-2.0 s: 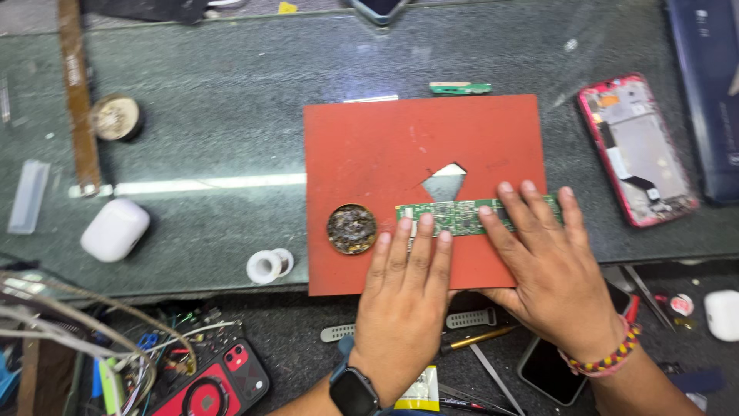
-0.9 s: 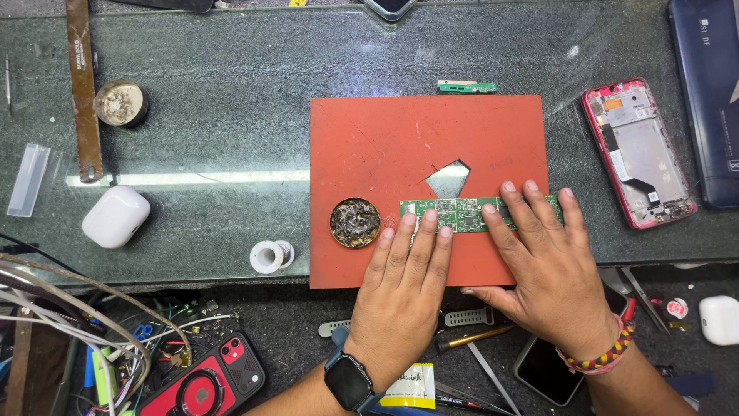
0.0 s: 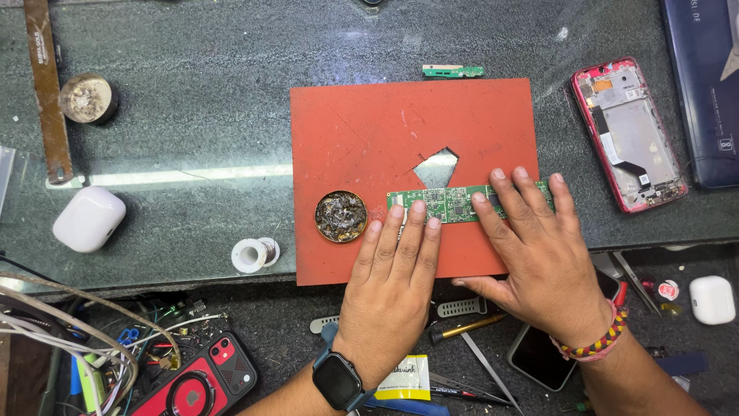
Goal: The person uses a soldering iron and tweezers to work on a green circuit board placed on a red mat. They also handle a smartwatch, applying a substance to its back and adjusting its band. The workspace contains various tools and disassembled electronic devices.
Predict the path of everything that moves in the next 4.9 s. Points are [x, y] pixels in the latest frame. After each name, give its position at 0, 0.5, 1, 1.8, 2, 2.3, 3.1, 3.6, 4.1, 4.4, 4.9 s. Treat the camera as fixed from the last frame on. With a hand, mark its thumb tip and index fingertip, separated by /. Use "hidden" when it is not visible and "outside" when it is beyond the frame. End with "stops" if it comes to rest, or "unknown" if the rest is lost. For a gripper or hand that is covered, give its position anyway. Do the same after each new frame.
gold precision screwdriver: [469, 327] [469, 327] [469, 327] [469, 327] [469, 327] [470, 324] [542, 306] [536, 240] [532, 239] [535, 240] [564, 251]
right hand: [453, 284]/[476, 194] [632, 276]/[642, 256] [625, 369]/[633, 366] [609, 378]/[622, 375] [549, 342]/[549, 319] [496, 334]/[481, 312] [529, 348]/[539, 338] [511, 250]/[531, 249] [508, 246]/[529, 246] [511, 249]/[533, 250] [554, 268]/[578, 254]

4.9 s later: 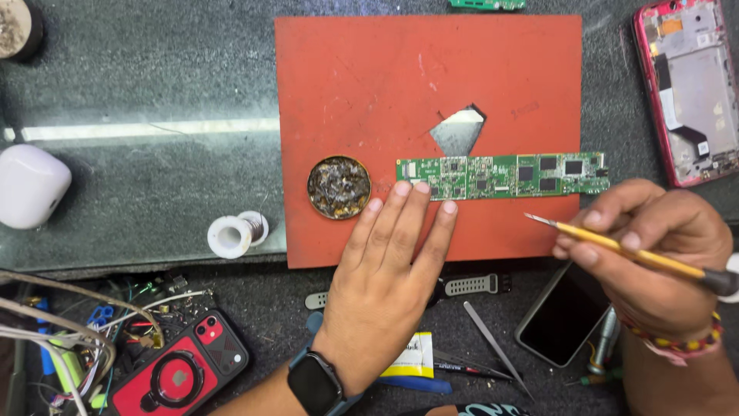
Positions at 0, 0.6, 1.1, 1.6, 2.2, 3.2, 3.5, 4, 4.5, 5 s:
gold precision screwdriver: [629, 251] [526, 306] [519, 300] [516, 301] [534, 309] [592, 221] [599, 196] [629, 170] [572, 208] [541, 206]
round smartwatch with grey band: [436, 290] [422, 286] [420, 288] [429, 274] [440, 281] [480, 267] [473, 245] [479, 228] [474, 219] [477, 221]
left hand: [424, 261]/[447, 202] [404, 321]/[402, 273] [397, 315]/[400, 282] [435, 310]/[425, 264] [439, 321]/[448, 266] [515, 265]/[486, 240] [493, 237]/[472, 219] [496, 276]/[482, 203] [491, 259]/[476, 208] [490, 258]/[473, 202]
right hand: [589, 253]/[625, 241] [521, 315]/[543, 294] [526, 306]/[550, 273] [520, 309]/[547, 276] [526, 317]/[527, 294] [523, 270]/[593, 261] [555, 228]/[598, 224] [633, 181]/[621, 183] [566, 221]/[574, 195] [554, 235]/[562, 196]

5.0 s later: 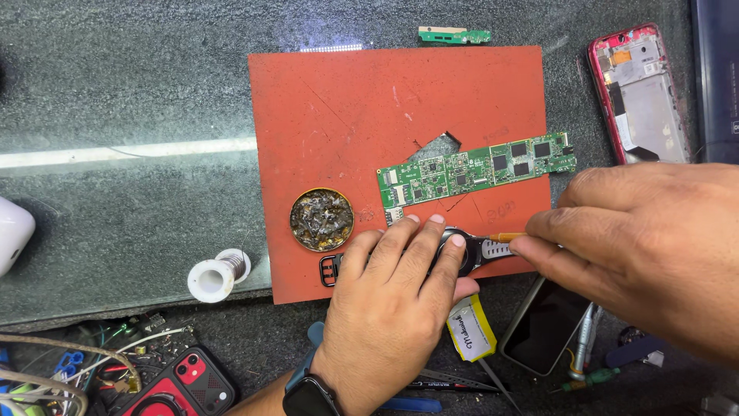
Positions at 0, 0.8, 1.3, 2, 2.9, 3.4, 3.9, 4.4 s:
gold precision screwdriver: [516, 237] [493, 238] [491, 247] hidden hidden hidden hidden hidden
left hand: [475, 289]/[455, 236] [466, 287]/[449, 239] [464, 286]/[446, 240] [463, 284]/[448, 237] [459, 284]/[447, 239] [458, 286]/[447, 238] [458, 290]/[448, 243] [465, 290]/[451, 242]
right hand: [530, 263]/[534, 226] [571, 289]/[542, 255] [578, 271]/[570, 247] [542, 287]/[521, 250] [545, 283]/[507, 243] [538, 282]/[529, 252] [551, 284]/[538, 253] [574, 282]/[554, 248]

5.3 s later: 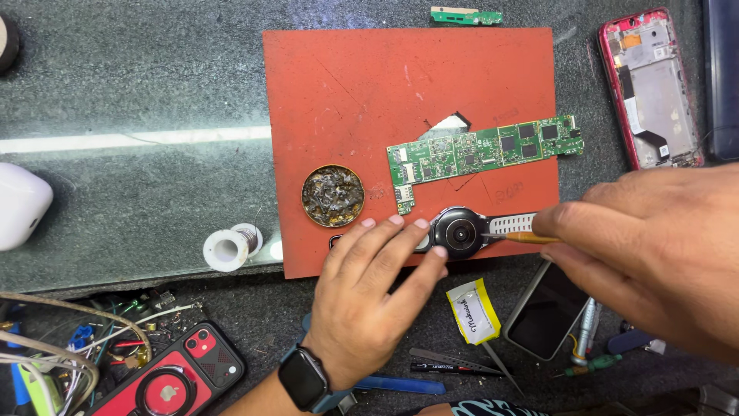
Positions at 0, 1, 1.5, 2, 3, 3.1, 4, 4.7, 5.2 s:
gold precision screwdriver: [533, 237] [509, 221] [505, 223] [533, 235] [529, 310] [512, 314] [484, 306] stops
blue plastic pry tool: [398, 385] [398, 385] [398, 385] [398, 385] [398, 385] [398, 385] [398, 385] [389, 382] [384, 380]
left hand: [437, 281]/[439, 251] [444, 282]/[454, 242] [451, 270]/[460, 233] [465, 269]/[462, 233] [459, 270]/[469, 235] [452, 268]/[467, 234] [444, 268]/[467, 234] [444, 393]/[461, 350] [349, 399]/[351, 370]
right hand: [554, 257]/[541, 223] [537, 242]/[523, 216] [540, 246]/[527, 217] [577, 256]/[548, 230] [533, 338]/[525, 290] [518, 339]/[507, 295] [622, 286]/[627, 273] [607, 269]/[606, 265] [596, 261]/[598, 261]

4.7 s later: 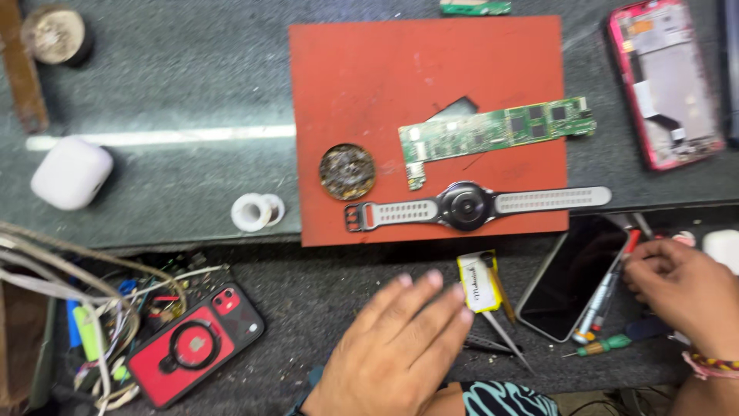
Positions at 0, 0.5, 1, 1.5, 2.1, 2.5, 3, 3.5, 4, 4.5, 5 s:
gold precision screwdriver: [502, 291] [502, 291] [502, 291] [502, 291] [490, 288] [578, 273] [545, 201] [543, 199] [507, 198] hidden hidden
blue plastic pry tool: [400, 355] [391, 356] [395, 345] [370, 290] [370, 270] [327, 285] stops
left hand: [440, 358]/[457, 318] [357, 370]/[360, 344] [364, 353]/[364, 334] [333, 312]/[333, 298] [362, 315]/[362, 295] [426, 284]/[434, 251] [454, 245]/[460, 209] [444, 240]/[460, 204] [441, 240]/[459, 204] stops
right hand: [628, 261]/[627, 258] [618, 255]/[621, 255] [626, 252]/[624, 258] [602, 259]/[609, 253] [487, 306]/[494, 276] [561, 287]/[576, 253] [534, 207]/[545, 188] [530, 215]/[536, 195] [548, 219]/[507, 175] [542, 216]/[542, 194] [531, 228]/[524, 201]

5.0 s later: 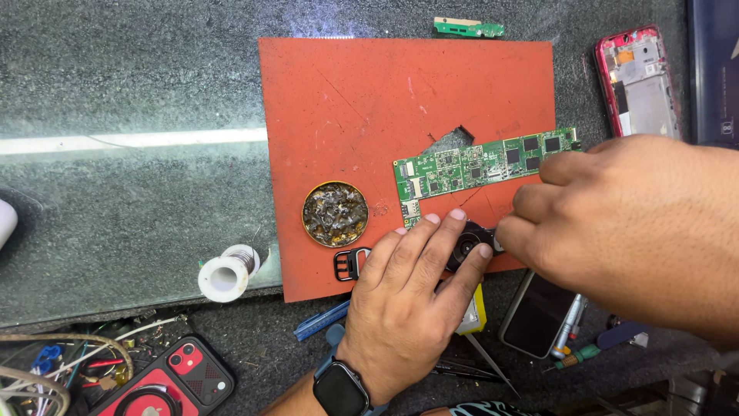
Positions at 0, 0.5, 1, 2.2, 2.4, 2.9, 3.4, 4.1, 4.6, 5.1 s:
gold precision screwdriver: hidden hidden hidden [515, 352] [566, 346] [619, 297] [632, 282] [626, 299] [519, 336] [473, 316]
left hand: [459, 282]/[483, 245] [459, 283]/[483, 247] [461, 286]/[484, 248] [476, 281]/[466, 255] [475, 277]/[470, 255] [464, 287]/[471, 262] [469, 291]/[450, 288] [454, 287]/[472, 263] stops
right hand: [548, 264]/[539, 235] [562, 260]/[583, 248] [562, 264]/[528, 235] [554, 362]/[527, 370] [601, 349]/[565, 346] [605, 299]/[581, 291] [645, 289]/[626, 264] [611, 302]/[608, 283] [528, 345]/[503, 326] [470, 346]/[462, 306]

